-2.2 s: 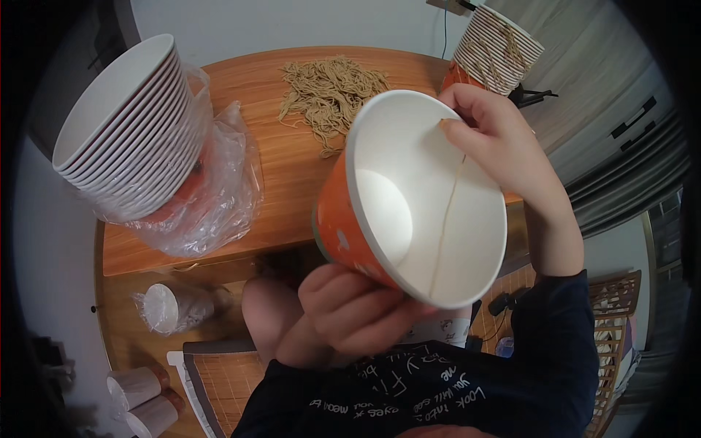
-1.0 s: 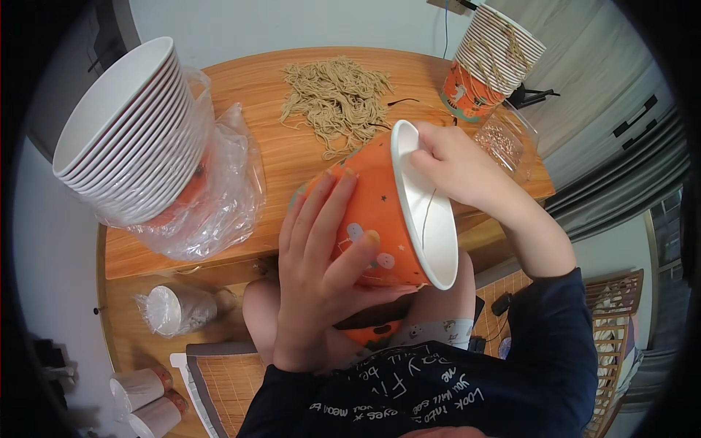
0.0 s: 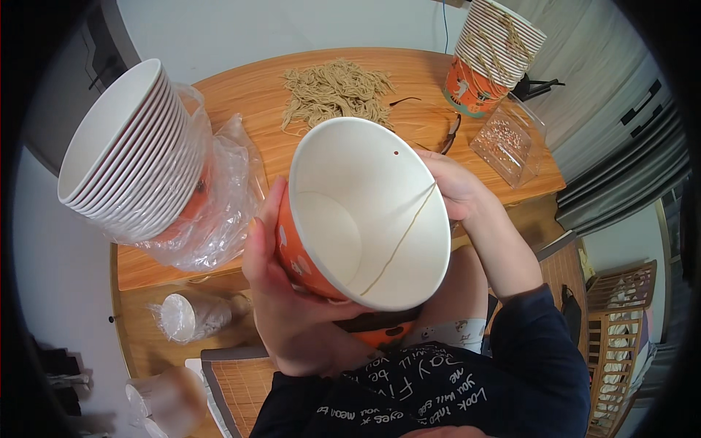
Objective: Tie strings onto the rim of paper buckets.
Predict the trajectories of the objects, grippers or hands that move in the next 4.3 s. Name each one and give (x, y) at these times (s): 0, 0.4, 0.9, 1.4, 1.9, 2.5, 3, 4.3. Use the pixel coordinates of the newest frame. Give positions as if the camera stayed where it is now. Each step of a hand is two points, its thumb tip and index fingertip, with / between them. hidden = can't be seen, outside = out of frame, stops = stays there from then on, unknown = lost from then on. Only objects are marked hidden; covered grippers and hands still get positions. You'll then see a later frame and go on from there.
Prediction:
orange paper bucket: (361, 215) (280, 190) (274, 191) (297, 180) (328, 172) (334, 176) stops
tan twine string: (403, 238) (306, 174) (294, 185) (324, 174) (385, 153) (384, 169) (364, 201) (394, 153)
left hand: (380, 293)/(237, 209) (277, 267)/(178, 188) (270, 258)/(178, 195) (318, 244)/(192, 185) (360, 220)/(251, 176) (335, 225)/(314, 226) (342, 230)/(335, 228) (371, 235)/(366, 228)
right hand: (397, 154)/(373, 153) (414, 142)/(400, 150) (379, 201)/(367, 183) (486, 141)/(491, 133) (521, 131)/(525, 127) (478, 137)/(475, 123) (375, 197)/(355, 189) (415, 84)/(410, 77)

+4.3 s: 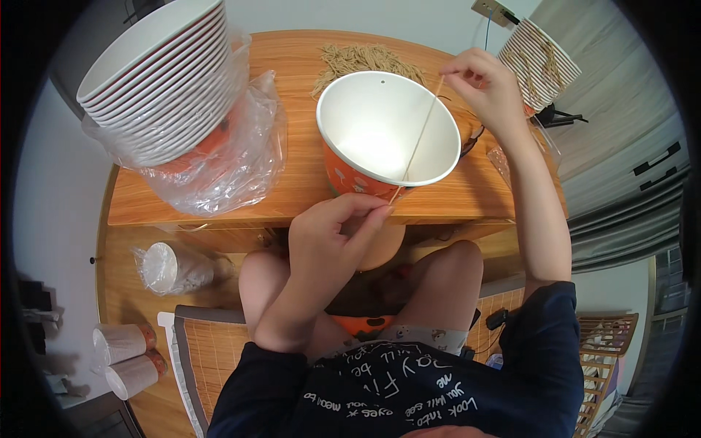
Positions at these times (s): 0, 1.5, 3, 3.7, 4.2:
tan twine string: (419, 139) (402, 158) (407, 200) (405, 206) (410, 208)
left hand: (383, 211)/(378, 204) (403, 213)/(403, 203) (393, 211)/(398, 202) (393, 219)/(395, 210) (396, 217)/(397, 210)
right hand: (451, 82)/(448, 75) (438, 191)/(435, 169) (392, 247)/(402, 239) (388, 254)/(402, 242) (400, 258)/(416, 250)

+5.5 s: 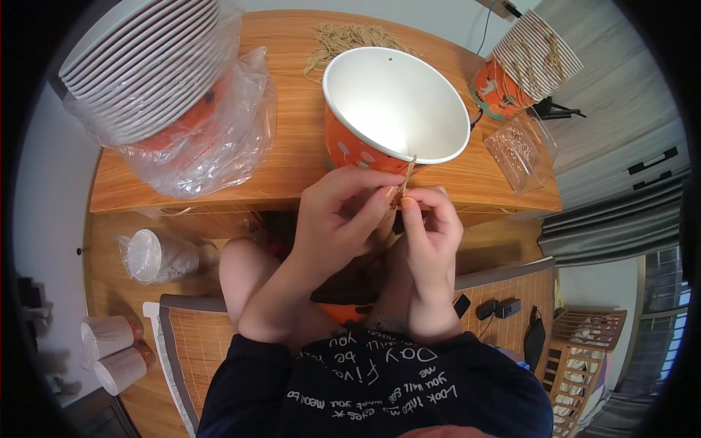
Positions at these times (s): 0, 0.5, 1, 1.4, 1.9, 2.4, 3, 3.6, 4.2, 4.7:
tan twine string: (407, 178) (408, 174) (408, 177) (405, 177) (408, 179) (411, 176) (402, 178) (411, 174) (414, 178) (424, 183)
right hand: (400, 201)/(403, 194) (392, 200)/(394, 194) (384, 209)/(390, 202) (394, 208)/(399, 201) (403, 201)/(411, 195) (403, 196)/(408, 190) (383, 207)/(383, 200) (417, 181)/(425, 179) (415, 196)/(427, 183) (420, 213)/(427, 201)

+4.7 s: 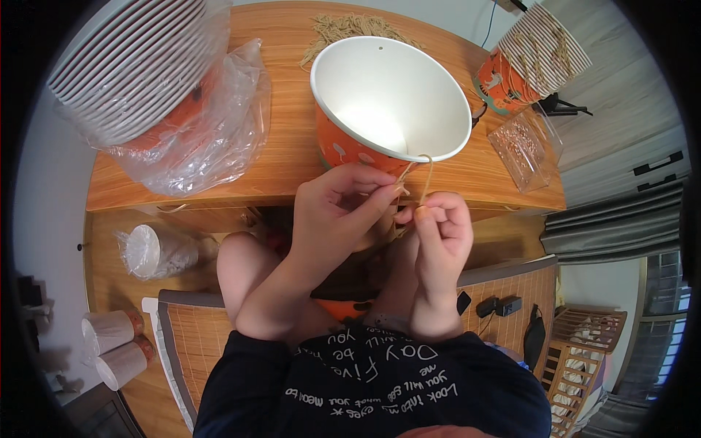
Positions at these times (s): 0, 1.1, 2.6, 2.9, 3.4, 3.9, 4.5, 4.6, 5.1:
tan twine string: (424, 181) (408, 173) (390, 162) (388, 158) (388, 162) (389, 167) (390, 170) stops
left hand: (389, 190)/(389, 178) (393, 193)/(394, 180) (378, 177)/(373, 169) (374, 174)/(373, 167) (376, 183)/(370, 171) (374, 182)/(372, 164) (377, 183)/(372, 178) (375, 184)/(371, 178) (377, 190)/(372, 182)
right hand: (420, 212)/(427, 200) (396, 207)/(403, 195) (387, 175)/(394, 161) (384, 179)/(396, 166) (384, 172)/(399, 162) (390, 177)/(429, 177) (391, 179)/(426, 191) (392, 180)/(425, 191) (394, 184)/(431, 181)

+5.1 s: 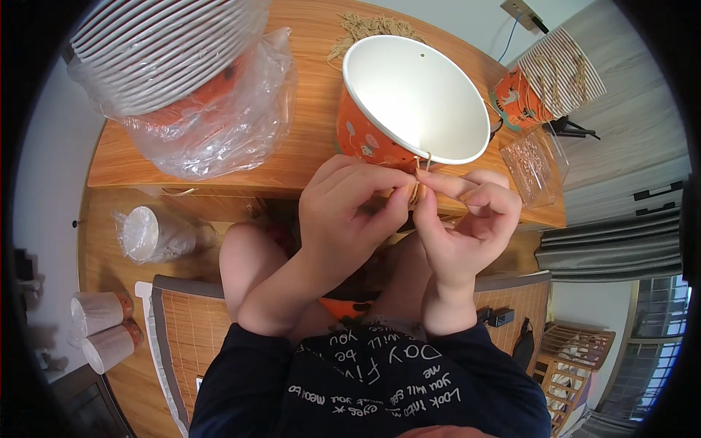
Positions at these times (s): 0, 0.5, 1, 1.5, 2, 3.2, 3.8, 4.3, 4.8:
tan twine string: (419, 177) (422, 178) (427, 179) (426, 179) (422, 177) (387, 148) (376, 120) (372, 126) (394, 170)
left hand: (403, 193)/(401, 184) (408, 193)/(404, 185) (408, 191)/(409, 185) (410, 192)/(412, 186) (408, 192)/(410, 183) (366, 158)/(367, 146) (356, 126)/(353, 117) (346, 121)/(348, 121) (389, 166)/(394, 165)
right hand: (420, 188)/(460, 190) (424, 194)/(471, 197) (430, 193)/(478, 205) (436, 191)/(474, 195) (421, 197)/(469, 198) (408, 176)/(439, 176) (396, 155)/(414, 157) (379, 155)/(399, 151) (402, 196)/(426, 187)

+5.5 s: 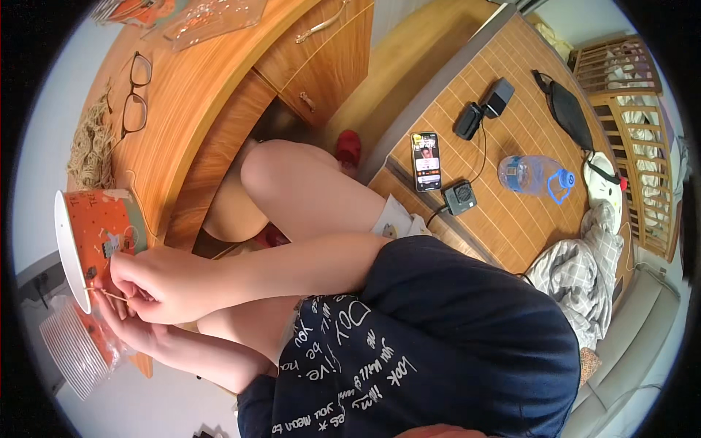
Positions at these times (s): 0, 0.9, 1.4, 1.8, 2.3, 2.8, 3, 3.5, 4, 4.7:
orange paper bucket: (99, 239) (103, 224) (90, 242) (137, 357) (165, 326) (108, 252) (108, 253) (92, 254) stops
tan twine string: (108, 293) (96, 294) (110, 324) (111, 335) (150, 298) (86, 217) (93, 228) (104, 238) (99, 264) (98, 264)
left hand: (94, 295)/(98, 272) (164, 255)/(127, 293) (108, 249)/(76, 314) (182, 376)/(126, 409) (215, 371)/(122, 348) (110, 288)/(102, 274) (104, 281)/(104, 254) (140, 314)/(139, 319) (142, 328)/(124, 265) (158, 328)/(189, 323)
right hand: (134, 304)/(134, 289) (143, 350)/(134, 345) (204, 433)/(192, 421) (133, 322)/(110, 317) (147, 255)/(142, 251) (149, 244)/(131, 188) (165, 278)/(131, 211) (184, 309)/(145, 275) (153, 311)/(129, 287) (144, 303)/(110, 268)

